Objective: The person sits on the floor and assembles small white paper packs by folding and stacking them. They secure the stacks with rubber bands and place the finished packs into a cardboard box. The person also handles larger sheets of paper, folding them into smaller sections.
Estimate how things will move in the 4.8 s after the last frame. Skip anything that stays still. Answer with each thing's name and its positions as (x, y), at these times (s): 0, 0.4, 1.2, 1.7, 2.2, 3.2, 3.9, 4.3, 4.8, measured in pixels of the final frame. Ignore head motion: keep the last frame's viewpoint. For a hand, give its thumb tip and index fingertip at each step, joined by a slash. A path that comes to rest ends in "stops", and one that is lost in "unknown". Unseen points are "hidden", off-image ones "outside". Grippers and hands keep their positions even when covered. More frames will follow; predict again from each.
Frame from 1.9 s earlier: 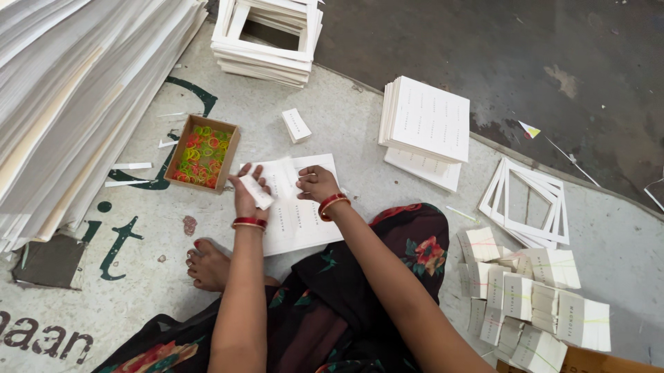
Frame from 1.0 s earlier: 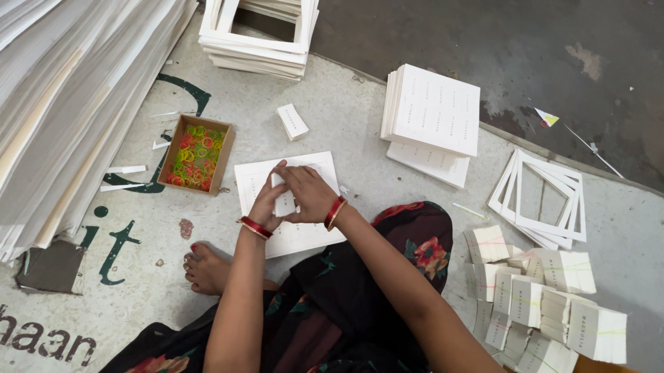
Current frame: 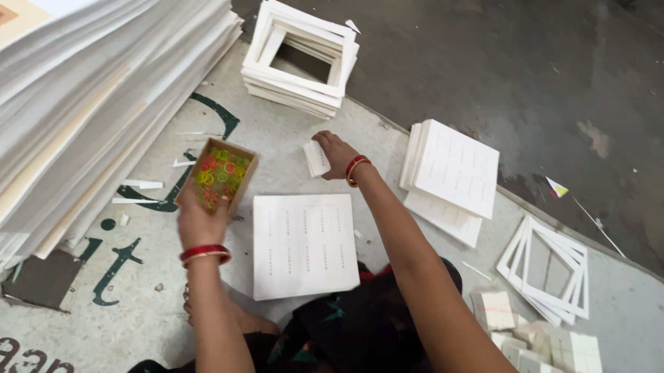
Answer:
left hand: (227, 197)/(191, 174) (265, 197)/(243, 169) (357, 210)/(352, 189) (310, 214)/(310, 178) (277, 230)/(272, 202) (295, 224)/(281, 216) (301, 192)/(277, 208) (301, 192)/(279, 209) (283, 204)/(262, 215)
right hand: (325, 178)/(314, 138) (326, 185)/(331, 143) (319, 271)/(315, 235) (318, 278)/(314, 239) (327, 238)/(332, 212) (307, 220)/(305, 209) (316, 188)/(325, 208) stops

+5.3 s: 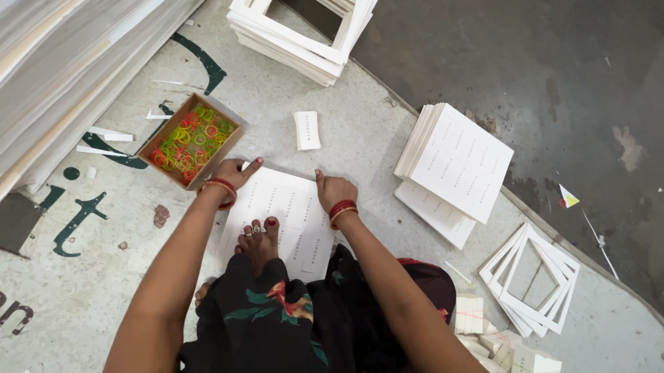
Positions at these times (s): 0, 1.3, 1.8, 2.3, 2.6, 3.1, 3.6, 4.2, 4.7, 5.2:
stack of die-cut tag sheets: (277, 223) (294, 227) (290, 225) (291, 223) (287, 223) (285, 222) (286, 232) (284, 229) (292, 232) (284, 230)
left hand: (267, 161)/(250, 170) (256, 167)/(263, 193) (252, 167)/(263, 190) (253, 164)/(263, 187) (263, 172)/(266, 179) (266, 193)/(251, 181) (269, 199)/(261, 183) (269, 201)/(265, 186) (270, 195)/(269, 182) (265, 202)/(262, 188)
right hand: (317, 171)/(324, 194) (254, 170)/(278, 184) (248, 166)/(272, 184) (246, 161)/(273, 183) (264, 174)/(278, 182) (285, 195)/(288, 187) (283, 200)/(290, 188) (284, 199)/(284, 182) (284, 201)/(289, 186) (280, 198)/(286, 182)

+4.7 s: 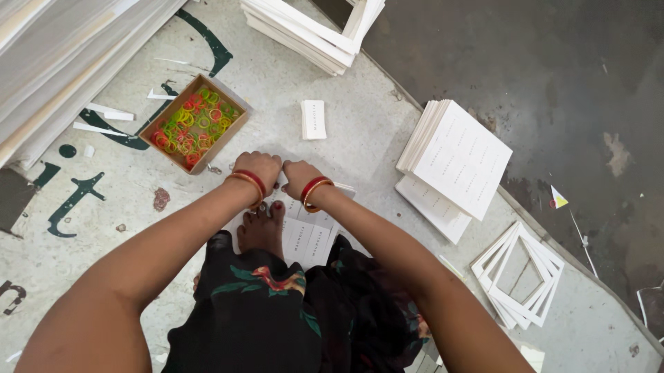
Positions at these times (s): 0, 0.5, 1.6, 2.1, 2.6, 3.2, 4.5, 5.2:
stack of die-cut tag sheets: (290, 221) (283, 218) (283, 220) (277, 209) (269, 210) (268, 213) (284, 219) (291, 216)
left hand: (270, 182)/(270, 169) (265, 190)/(262, 176) (292, 200)/(298, 185) (292, 200)/(292, 180) (308, 207)/(313, 188) (299, 188)/(282, 174) (246, 158)/(250, 177) (251, 158)/(255, 187)
right hand: (284, 189)/(290, 174) (280, 186)/(286, 170) (314, 205)/(312, 189) (319, 206)/(325, 193) (316, 208)/(322, 190) (314, 203)/(323, 184) (242, 148)/(266, 172) (243, 146)/(266, 168)

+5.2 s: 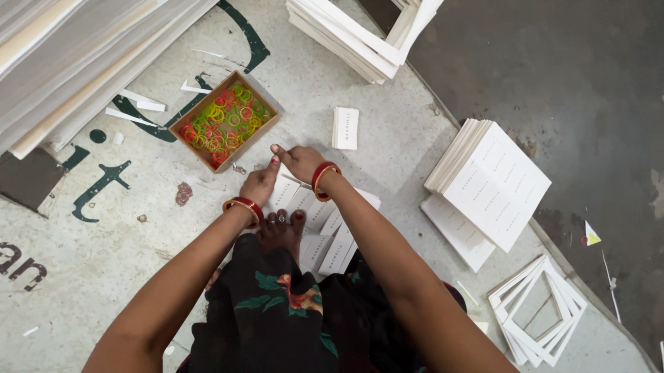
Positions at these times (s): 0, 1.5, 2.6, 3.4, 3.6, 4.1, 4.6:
left hand: (277, 158)/(277, 186) (296, 136)/(288, 167) (284, 148)/(286, 172) (279, 158)/(280, 177) (276, 157)/(278, 178) (276, 155)/(284, 168) (290, 182)/(285, 158)
right hand: (271, 146)/(290, 169) (300, 149)/(320, 173) (290, 168)/(312, 178) (288, 162)/(308, 178) (288, 159)/(309, 181) (290, 152)/(306, 177) (290, 147)/(307, 170)

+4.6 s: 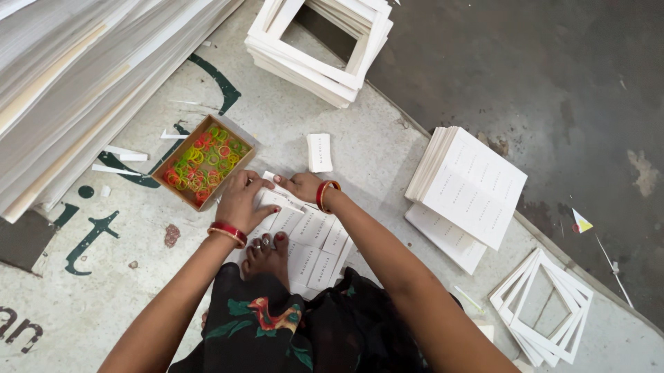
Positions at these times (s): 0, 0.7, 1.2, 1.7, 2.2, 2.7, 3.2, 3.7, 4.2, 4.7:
few loose white tags: (264, 210) (263, 217) (283, 199) (288, 141) (283, 145) stops
single white tag: hidden hidden hidden hidden (280, 212) (282, 215) (272, 145) (283, 132) stops
left hand: (275, 210)/(267, 188) (268, 208)/(269, 185) (281, 204)/(289, 187) (287, 125)/(286, 110) (286, 211)/(284, 218) (282, 218)/(281, 222) (267, 175)/(267, 177) (281, 158)/(264, 141) (277, 191)/(271, 201) (271, 187)/(270, 200)
right hand: (272, 177)/(294, 197) (269, 178)/(291, 195) (266, 179)/(286, 192) (267, 180)/(293, 201) (266, 178)/(287, 194) (266, 179)/(287, 197) (263, 180)/(280, 191) (267, 180)/(289, 198) (273, 182)/(294, 205) (273, 186)/(295, 207)

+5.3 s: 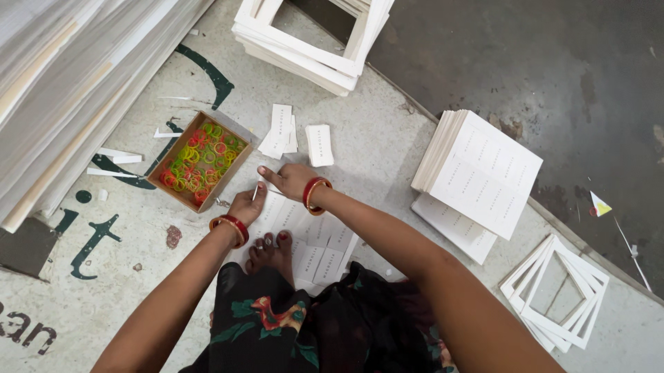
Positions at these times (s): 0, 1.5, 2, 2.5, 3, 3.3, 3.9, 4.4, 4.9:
stack of die-cut tag sheets: (299, 231) (294, 236) (295, 233) (297, 232) (295, 229) (298, 227) (302, 221) (303, 217) (304, 215)
left hand: (266, 181)/(271, 200) (266, 198)/(273, 210) (266, 192)/(272, 203) (269, 180)/(270, 196) (267, 174)/(274, 176) (269, 172)/(273, 181) (272, 168)/(276, 176) (274, 166)/(278, 171) (277, 165)/(279, 172)
right hand: (260, 170)/(289, 192) (273, 186)/(291, 202) (270, 183)/(288, 197) (277, 202)/(287, 182) (267, 206)/(272, 180) (266, 208)/(280, 185) (265, 199)/(281, 181) (264, 188)/(276, 182) (263, 186)/(282, 180)

